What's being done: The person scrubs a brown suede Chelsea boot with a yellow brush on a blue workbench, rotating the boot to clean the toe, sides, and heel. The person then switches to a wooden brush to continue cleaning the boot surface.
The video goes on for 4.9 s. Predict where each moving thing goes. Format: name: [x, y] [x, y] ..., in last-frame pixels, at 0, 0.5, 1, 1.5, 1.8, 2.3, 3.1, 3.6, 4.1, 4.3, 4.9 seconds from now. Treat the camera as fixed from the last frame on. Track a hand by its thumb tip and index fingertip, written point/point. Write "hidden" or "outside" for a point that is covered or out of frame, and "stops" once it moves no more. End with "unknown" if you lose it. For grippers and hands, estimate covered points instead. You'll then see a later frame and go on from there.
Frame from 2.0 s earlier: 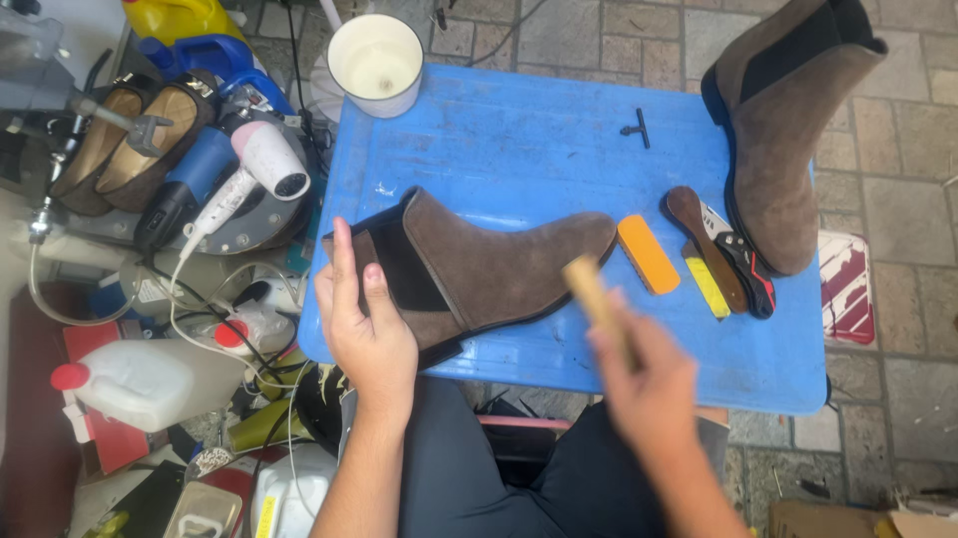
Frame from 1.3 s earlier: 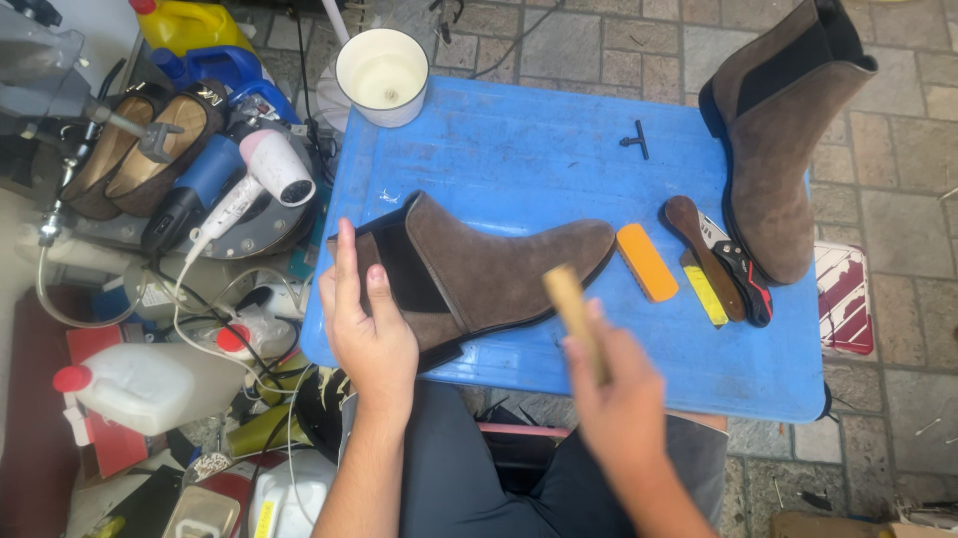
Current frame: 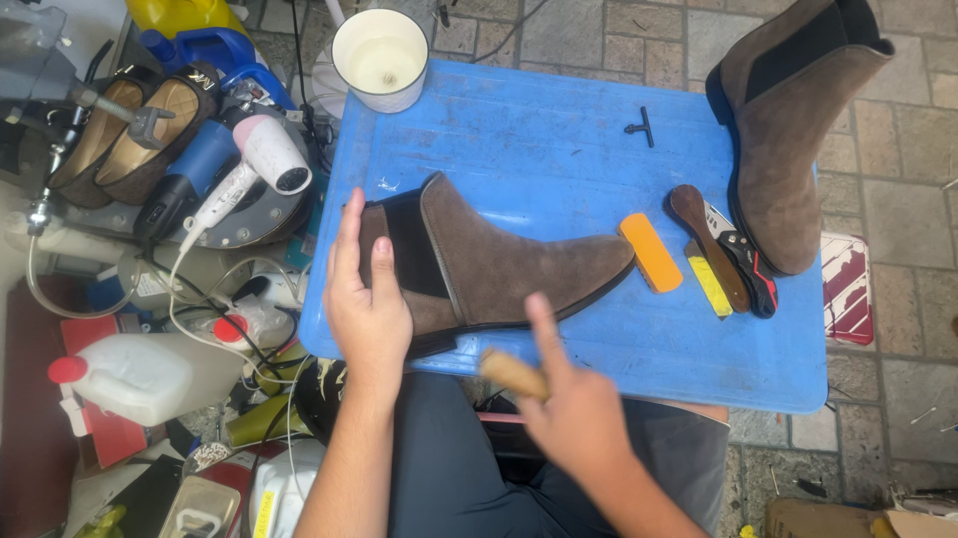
brown suede Chelsea boot: [473, 272] [473, 268] [479, 258] [483, 265] [473, 254] [474, 258] [453, 244] [466, 259] [469, 263] [471, 248] [491, 270]
long wooden-handled brush: [536, 386] [597, 330] [685, 366] [703, 361] stops
small yellow-orange brush: [651, 253] [651, 253] [651, 253] [651, 253] [651, 253] [651, 253] [651, 253] [651, 253] [641, 245] [657, 245] [679, 290]
left hand: [380, 246]/[356, 197] [381, 242]/[356, 197] [391, 200]/[366, 153] [368, 213]/[369, 179] [359, 217]/[370, 193] [358, 215]/[374, 194] [359, 174]/[365, 167] [428, 261]/[347, 220] [559, 351]/[429, 289] [519, 344]/[421, 266] [389, 293]/[467, 221]
right hand: [525, 392]/[541, 296] [584, 343]/[617, 257] [678, 376]/[679, 317] [646, 339]/[673, 280] [505, 324]/[512, 219] [506, 241]/[509, 223] [515, 335]/[517, 242] [489, 378]/[534, 301] [622, 267]/[638, 223] [645, 272]/[659, 237] [669, 306]/[688, 280]

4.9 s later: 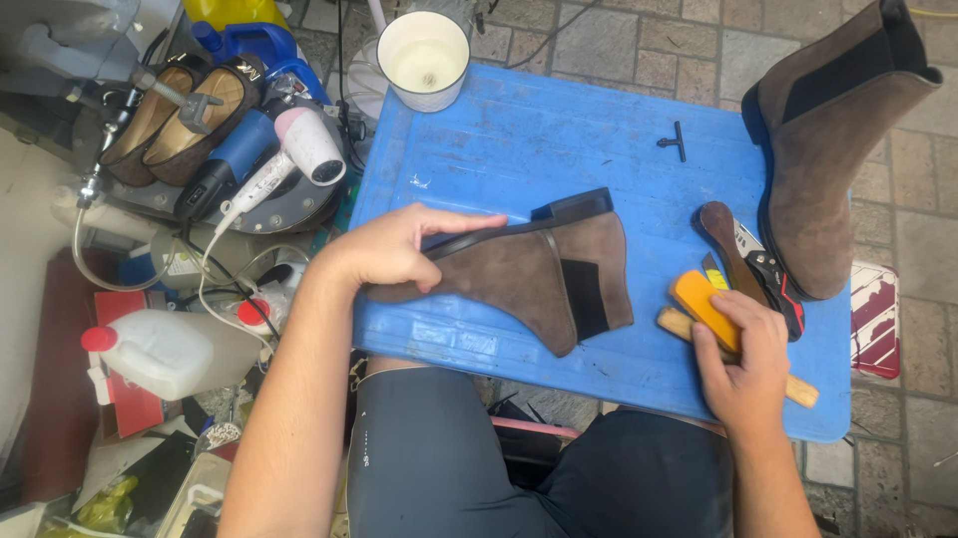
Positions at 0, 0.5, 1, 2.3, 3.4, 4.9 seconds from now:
brown suede Chelsea boot: [524, 273] [517, 275] [520, 274] [528, 264] [532, 255] [515, 265]
small yellow-orange brush: [709, 311] [562, 234] [574, 237] [565, 319] [525, 301] [524, 309]
left hand: [422, 287]/[504, 223] [486, 224]/[502, 222] [486, 227]/[499, 224] [486, 226]/[498, 222] [487, 217]/[496, 220] [489, 211]/[481, 230]
right hand: [698, 325]/[719, 301] [565, 269]/[559, 225] [584, 262]/[570, 231] [587, 333]/[557, 314] [530, 326]/[533, 279] [567, 322]/[525, 304]

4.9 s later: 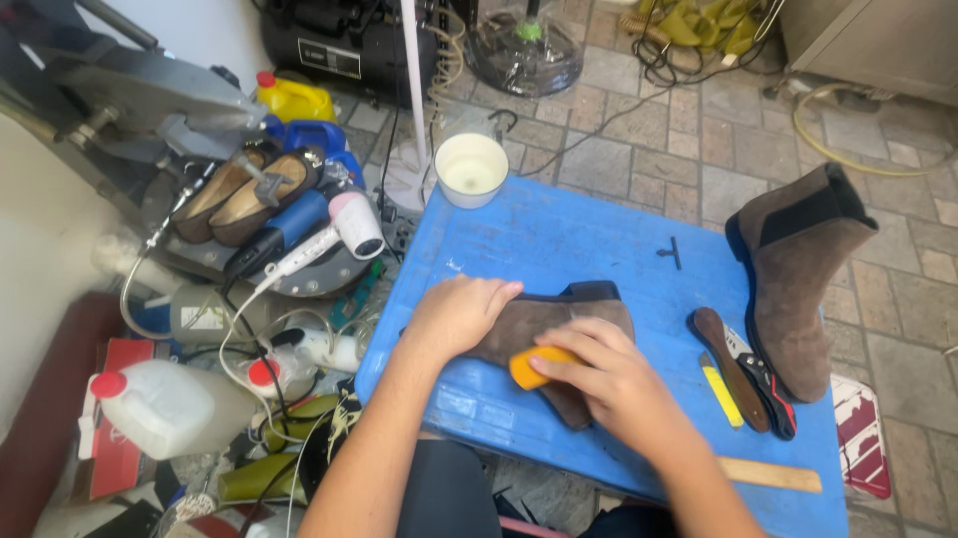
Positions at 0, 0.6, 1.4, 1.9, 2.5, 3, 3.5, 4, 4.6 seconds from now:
brown suede Chelsea boot: [533, 335] [531, 354] [535, 375] stops
small yellow-orange brush: [548, 365] [570, 329] [633, 351] [660, 369] [638, 392] [657, 363] [615, 377] [638, 345] [670, 379]
left hand: [516, 287]/[505, 303] [518, 292]/[507, 307] [523, 310]/[497, 325] [528, 307]/[506, 323] stops
right hand: [577, 385]/[545, 364] [575, 354]/[565, 325] [633, 372]/[628, 337] [655, 391]/[651, 357] [638, 412]/[630, 381] [650, 380]/[639, 358] [619, 395]/[612, 370] [624, 365]/[625, 334] [656, 396]/[659, 371]

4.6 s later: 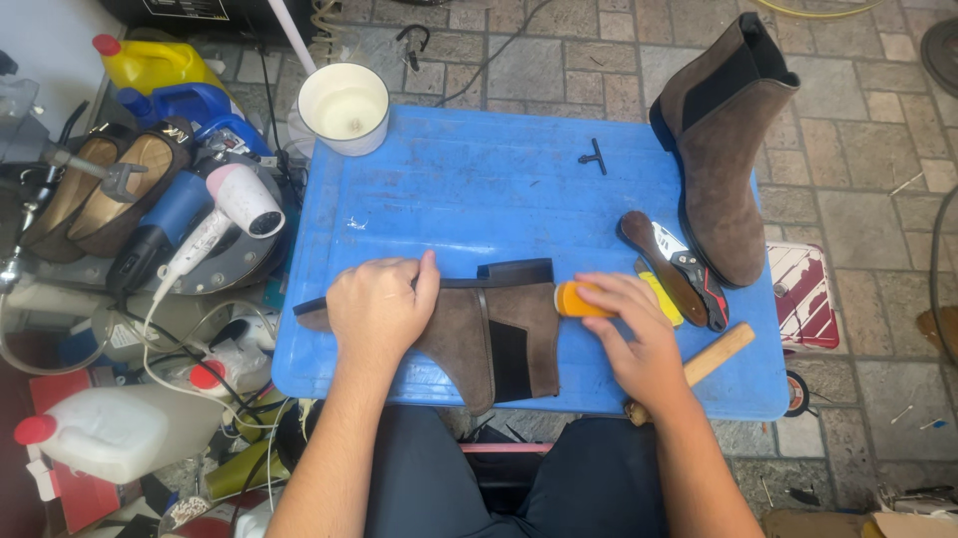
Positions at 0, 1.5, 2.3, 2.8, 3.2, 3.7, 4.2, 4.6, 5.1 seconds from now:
small yellow-orange brush: [596, 300] [667, 401] [520, 285] [547, 307] [535, 304] [570, 329] [570, 345] [575, 377] [570, 406]
right hand: [586, 320]/[582, 295] [676, 405]/[667, 360] [513, 307]/[500, 275] [547, 327]/[526, 302] [531, 330]/[521, 304] [564, 350]/[558, 326] [573, 366]/[552, 347] [582, 400]/[569, 381] [580, 423]/[570, 411]

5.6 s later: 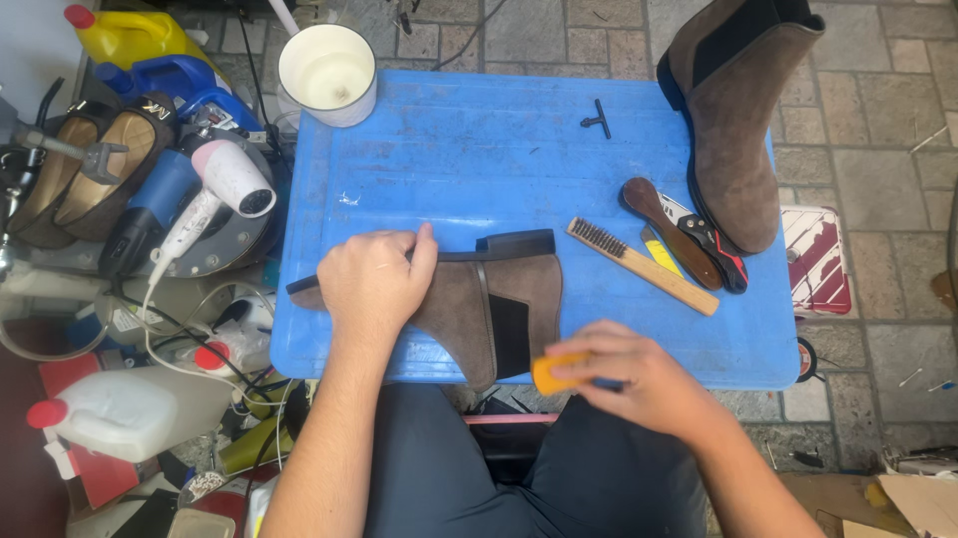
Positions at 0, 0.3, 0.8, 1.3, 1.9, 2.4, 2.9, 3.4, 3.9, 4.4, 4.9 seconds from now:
brown suede Chelsea boot: [460, 305] [464, 303] [464, 300] [461, 295] [453, 265] [450, 282] [449, 283] [452, 294] [453, 303] [456, 309] [467, 295]
small yellow-orange brush: [572, 371] [566, 355] [583, 325] [617, 300] [620, 303] [547, 339] [560, 330] [587, 301] [591, 289] [576, 294] [508, 295]
left hand: [429, 229]/[415, 251] [429, 227]/[415, 253] [429, 226]/[417, 247] [551, 410]/[555, 382] [526, 358]/[538, 356] [506, 343]/[537, 386] [509, 347]/[526, 399] [515, 351]/[530, 405] [535, 370]/[540, 362] [451, 305]/[431, 210] [462, 299]/[428, 249]
right hand: [578, 391]/[555, 369] [574, 373]/[553, 354] [595, 352]/[579, 328] [610, 315]/[616, 278] [614, 309]/[623, 269] [544, 359]/[544, 327] [551, 339]/[565, 314] [570, 302]/[588, 288] [580, 281]/[601, 267] [581, 290]/[584, 265] [499, 306]/[511, 280]

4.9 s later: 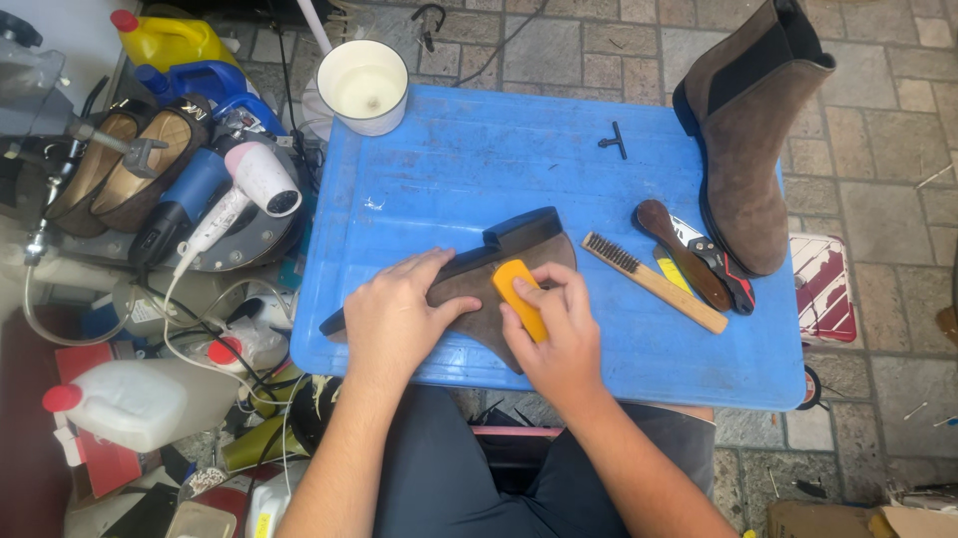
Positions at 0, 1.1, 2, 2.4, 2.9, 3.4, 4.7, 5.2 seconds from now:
brown suede Chelsea boot: [482, 299] [480, 298] [483, 295] [482, 301] [479, 298] [482, 297] [492, 266] [489, 266]
small yellow-orange brush: [522, 300] [574, 258] [594, 261] [565, 280] [589, 279] [581, 266] [467, 297] [507, 270]
left hand: [479, 302]/[449, 253] [477, 298]/[449, 251] [481, 295]/[448, 247] [480, 297]/[449, 248] [477, 295]/[446, 248] [482, 295]/[449, 246] [449, 353]/[429, 251] [454, 353]/[432, 252]
right hand: [513, 310]/[526, 286] [556, 258]/[574, 242] [563, 269]/[585, 257] [550, 281]/[573, 270] [564, 287]/[585, 280] [564, 266]/[586, 260] [459, 319]/[463, 299] [490, 289]/[500, 268]

